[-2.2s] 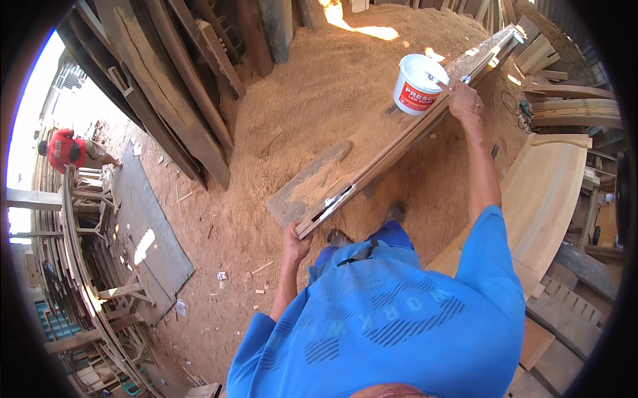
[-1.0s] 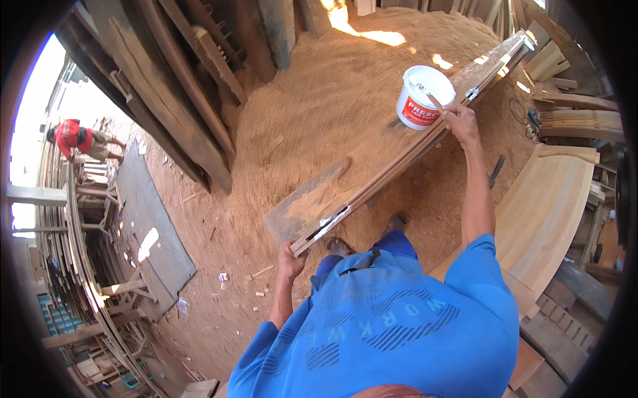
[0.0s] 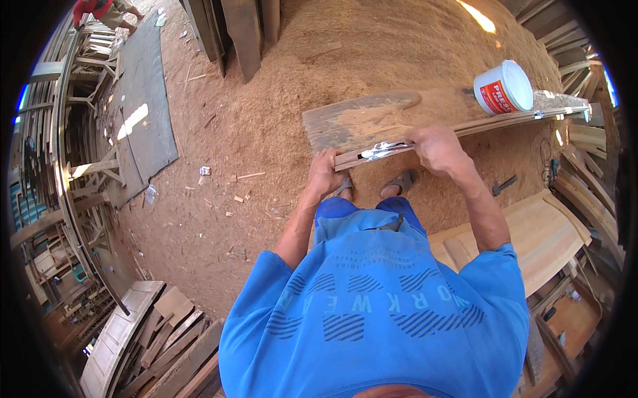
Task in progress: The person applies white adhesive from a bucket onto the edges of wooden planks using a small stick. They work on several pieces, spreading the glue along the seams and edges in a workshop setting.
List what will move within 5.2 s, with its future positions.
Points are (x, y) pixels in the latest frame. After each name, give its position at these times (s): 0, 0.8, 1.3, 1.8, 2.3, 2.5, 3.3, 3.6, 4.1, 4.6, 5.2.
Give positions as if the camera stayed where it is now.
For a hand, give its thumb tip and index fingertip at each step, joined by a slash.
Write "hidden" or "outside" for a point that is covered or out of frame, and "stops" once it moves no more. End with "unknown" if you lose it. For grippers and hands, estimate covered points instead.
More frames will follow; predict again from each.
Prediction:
small wooden glue stick: (397, 147) (382, 149) (397, 147) (416, 141) (426, 136) (439, 137) (402, 139) (399, 167) (417, 169) (397, 167) (413, 144)
right hand: (418, 149)/(416, 145) (397, 166)/(402, 160) (415, 151)/(416, 151) (430, 144)/(432, 146) (445, 139)/(443, 138) (459, 141)/(458, 138) (402, 161)/(399, 165) (402, 185)/(401, 191) (426, 190)/(428, 182) (416, 186)/(416, 179) (425, 150)/(426, 152)

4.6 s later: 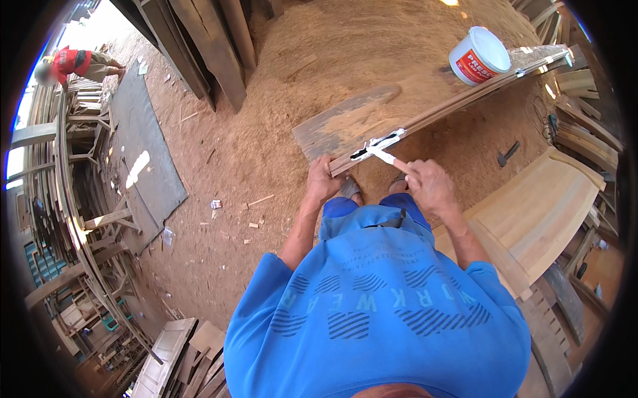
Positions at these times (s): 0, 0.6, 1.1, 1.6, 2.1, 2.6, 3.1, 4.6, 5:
small wooden glue stick: (392, 160) (401, 133) (375, 143) (390, 139) (394, 138) (375, 145) (404, 130) (461, 109) (496, 55)
right hand: (415, 174)/(413, 167) (414, 136)/(416, 138) (395, 143)/(395, 143) (409, 143)/(407, 143) (412, 144)/(412, 144) (396, 147)/(399, 148) (421, 131)/(422, 132) (475, 135)/(472, 136) (505, 63)/(508, 64)

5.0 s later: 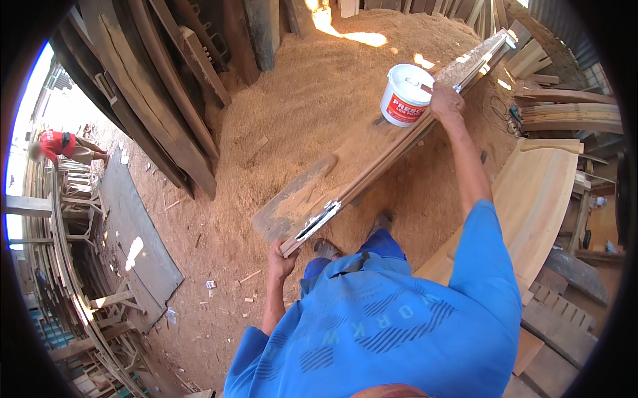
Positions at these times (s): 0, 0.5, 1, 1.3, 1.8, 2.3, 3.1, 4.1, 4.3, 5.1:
small wooden glue stick: (421, 87) (405, 87) (420, 96) (396, 111) (337, 218) (325, 217) (324, 217) (331, 238) (339, 225) (359, 212)
right hand: (431, 92)/(435, 91) (407, 86)/(412, 88) (425, 105)/(427, 101) (417, 131)/(416, 125) (357, 212)/(358, 205) (332, 214)/(335, 214) (335, 209)/(337, 209) (354, 244)/(353, 239) (361, 236)/(360, 235) (375, 226)/(374, 224)

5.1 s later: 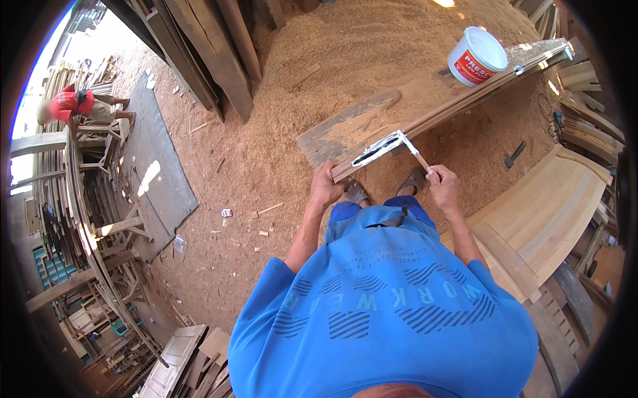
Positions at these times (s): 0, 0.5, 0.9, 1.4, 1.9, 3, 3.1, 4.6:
small wooden glue stick: (416, 153) (418, 145) (417, 141) (388, 167) (373, 173) (386, 165) (387, 166) (368, 158)
right hand: (429, 171)/(428, 169) (433, 167)/(433, 165) (438, 147)/(440, 145) (409, 186)/(408, 180) (395, 179)/(394, 183) (406, 179)/(404, 182) (407, 179)/(406, 182) (377, 153)/(382, 154)

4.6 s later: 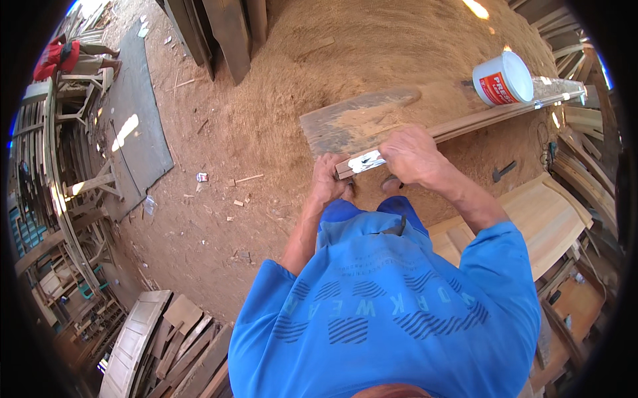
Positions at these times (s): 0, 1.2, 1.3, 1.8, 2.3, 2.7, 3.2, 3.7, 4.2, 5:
small wooden glue stick: (379, 157) (397, 148) (401, 143) (425, 140) (412, 149) (408, 151) (407, 145) (418, 142) (435, 146) (417, 161)
right hand: (390, 155)/(394, 156) (414, 159)/(414, 158) (417, 151)/(417, 148) (445, 147)/(443, 144) (426, 155)/(428, 157) (426, 157)/(428, 158) (428, 156)/(426, 154) (435, 151)/(434, 148) (458, 157)/(458, 155) (428, 181)/(423, 183)

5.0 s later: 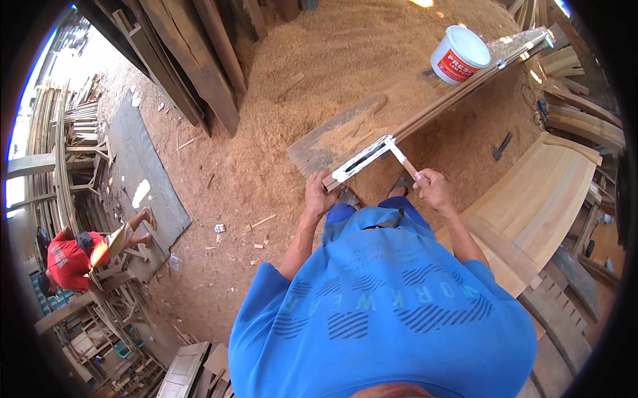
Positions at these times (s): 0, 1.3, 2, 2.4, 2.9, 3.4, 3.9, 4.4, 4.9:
small wooden glue stick: (403, 159) (392, 166) (359, 185) (364, 187) (396, 162) (409, 149) (411, 158) (380, 146) (384, 142)
right hand: (418, 174)/(415, 179) (407, 182)/(405, 186) (382, 191)/(382, 193) (388, 192)/(389, 194) (414, 172)/(414, 175) (429, 162)/(428, 163) (435, 168)/(434, 163) (396, 145)/(397, 145) (398, 140)/(398, 138)

